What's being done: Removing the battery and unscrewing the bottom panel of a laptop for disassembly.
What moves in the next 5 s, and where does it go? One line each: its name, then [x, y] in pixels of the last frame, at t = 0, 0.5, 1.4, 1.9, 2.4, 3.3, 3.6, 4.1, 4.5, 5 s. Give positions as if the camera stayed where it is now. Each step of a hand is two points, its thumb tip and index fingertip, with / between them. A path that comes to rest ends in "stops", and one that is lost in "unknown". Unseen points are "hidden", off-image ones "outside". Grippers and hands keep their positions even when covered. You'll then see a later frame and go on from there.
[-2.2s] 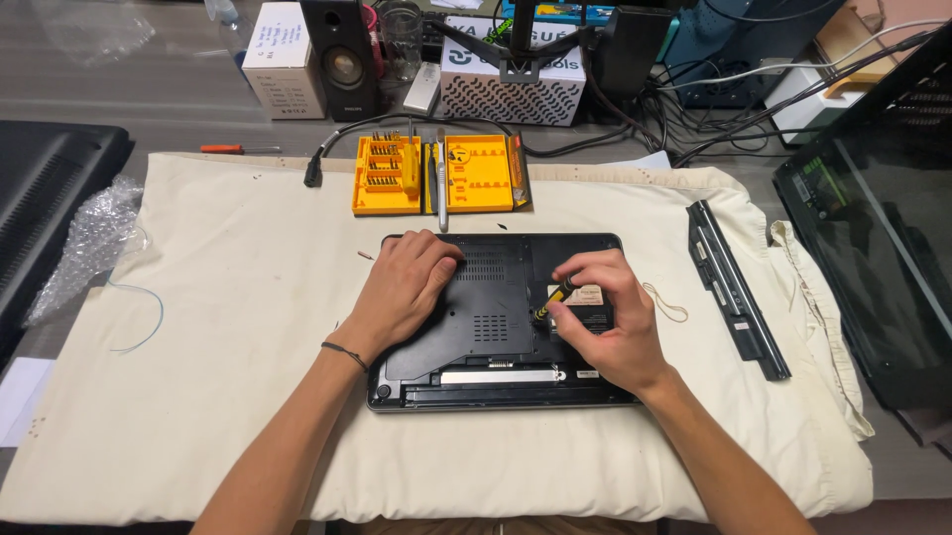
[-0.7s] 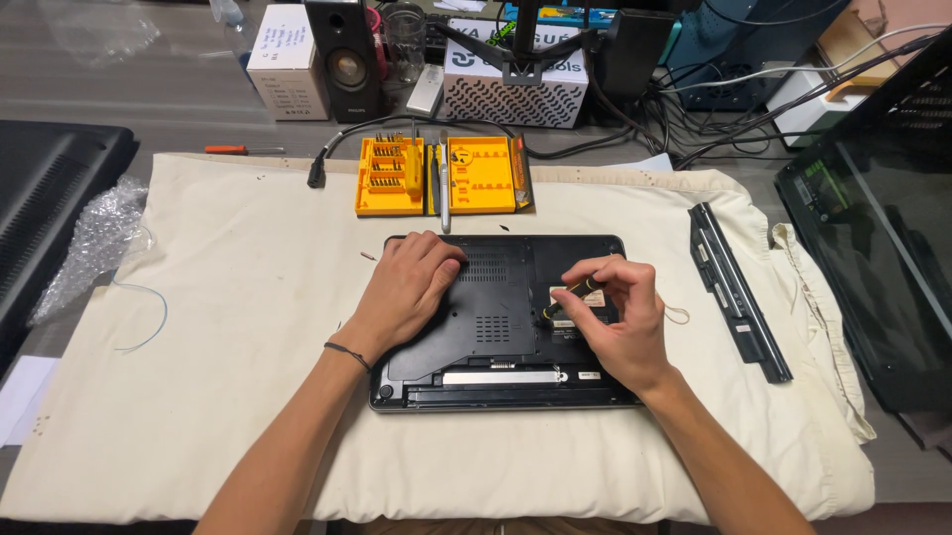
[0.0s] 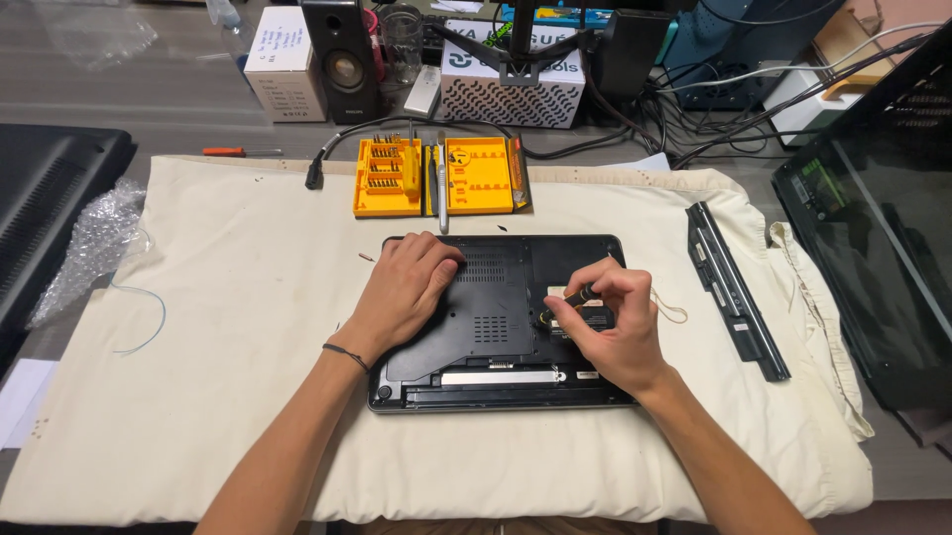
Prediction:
black and yellow precision screwdriver: [567, 303] [577, 295] [554, 298] [556, 296] [553, 301] [559, 306] [567, 311] [584, 304] [594, 279] [579, 285]
left hand: [457, 262]/[460, 262] [457, 263]/[460, 262] [457, 263]/[459, 262] [457, 262]/[460, 262] [456, 263]/[460, 262] [457, 263]/[460, 262] [458, 263]/[459, 262] [458, 263]/[459, 262] [486, 293]/[482, 278] [511, 315]/[512, 308]
right hand: [553, 302]/[595, 289] [567, 289]/[609, 277] [552, 306]/[572, 284] [551, 299]/[571, 276] [549, 305]/[568, 274] [550, 311]/[551, 291] [555, 303]/[565, 302] [573, 285]/[585, 294] [592, 263]/[609, 270] [575, 272]/[591, 274]

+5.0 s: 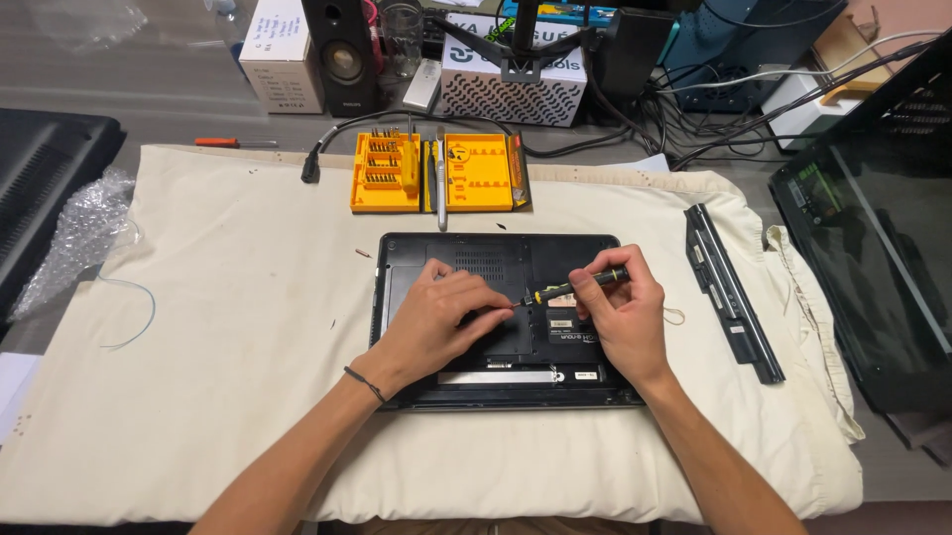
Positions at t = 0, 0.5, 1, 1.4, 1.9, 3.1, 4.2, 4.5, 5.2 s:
black and yellow precision screwdriver: [579, 285] [593, 279] [600, 274] [604, 261] [616, 255] [620, 252] [593, 314] [565, 307] [448, 290]
tiny black screw: hidden [512, 364] [511, 356] [506, 338] [502, 328] [481, 196] hidden hidden hidden
left hand: [510, 314]/[511, 307] [512, 364]/[507, 345] [511, 357]/[496, 350] [506, 338]/[496, 335] [501, 328]/[494, 323] [477, 194]/[478, 193] [400, 249]/[406, 243] [408, 254]/[413, 248] [407, 255]/[409, 254]
right hand: [575, 272]/[591, 275] [593, 262]/[608, 266] [604, 254]/[619, 261] [606, 250]/[624, 258] [619, 242]/[634, 255] [622, 238]/[636, 253] [572, 273]/[551, 297] [573, 278]/[553, 311] [424, 284]/[443, 295]

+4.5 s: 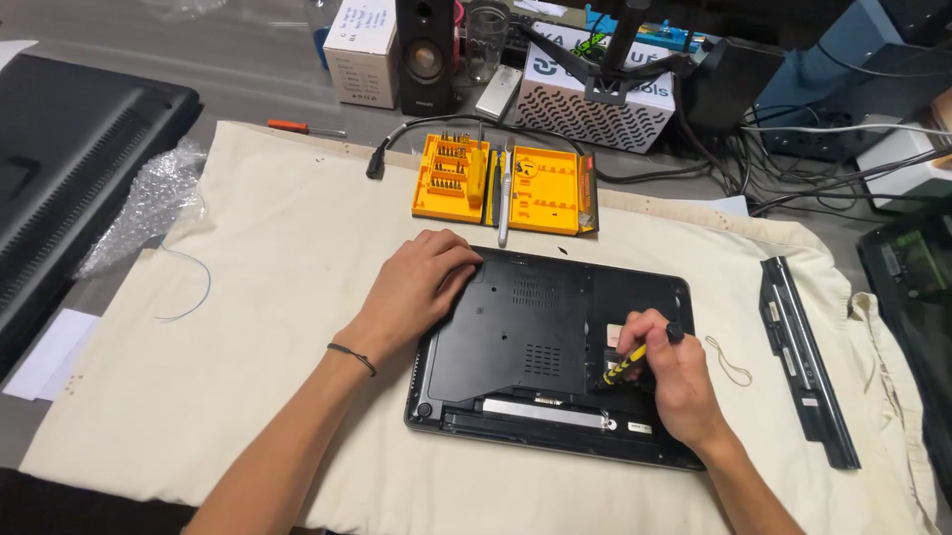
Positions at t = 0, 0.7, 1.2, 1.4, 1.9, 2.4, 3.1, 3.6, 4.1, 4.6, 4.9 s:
black and yellow precision screwdriver: [637, 355] [517, 320] [510, 317] [520, 317] [511, 264] [505, 261] [665, 274] [670, 308] stops
left hand: [473, 270]/[476, 264] [471, 271]/[472, 269] [471, 269]/[474, 266] [472, 269]/[474, 266] [470, 267]/[474, 264] [467, 266]/[473, 263] [491, 291]/[495, 276] [567, 364]/[592, 350] [585, 320]/[589, 329] [605, 316]/[606, 333] [610, 320]/[613, 335]
right hand: [652, 327]/[620, 356] [493, 310]/[509, 323] [490, 324]/[500, 315] [501, 320]/[512, 314] [491, 259]/[504, 259] [485, 267]/[498, 266] [655, 247]/[646, 282] [664, 267]/[650, 308] stops

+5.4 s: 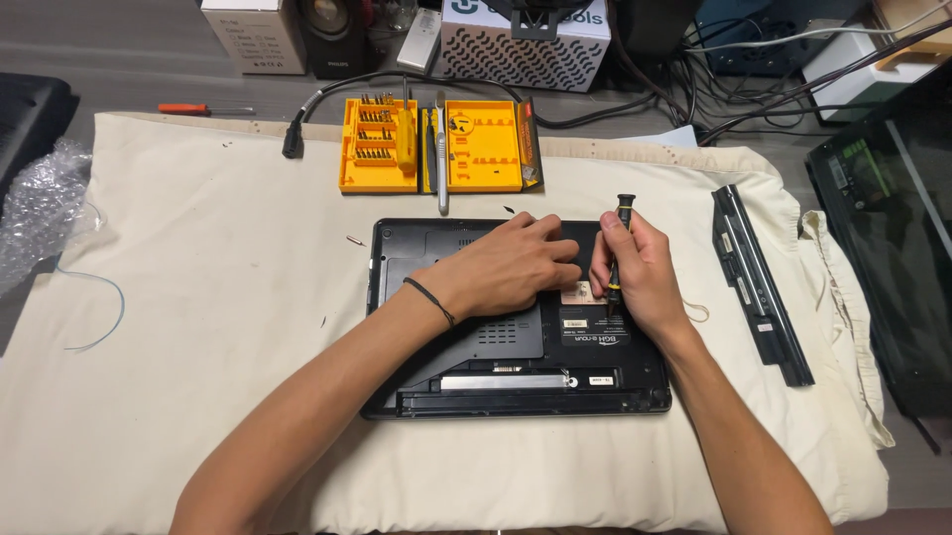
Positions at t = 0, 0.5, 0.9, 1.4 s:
left hand: [558, 273]/[562, 288] [582, 288]/[541, 289] [581, 263]/[541, 279] [554, 213]/[514, 233]

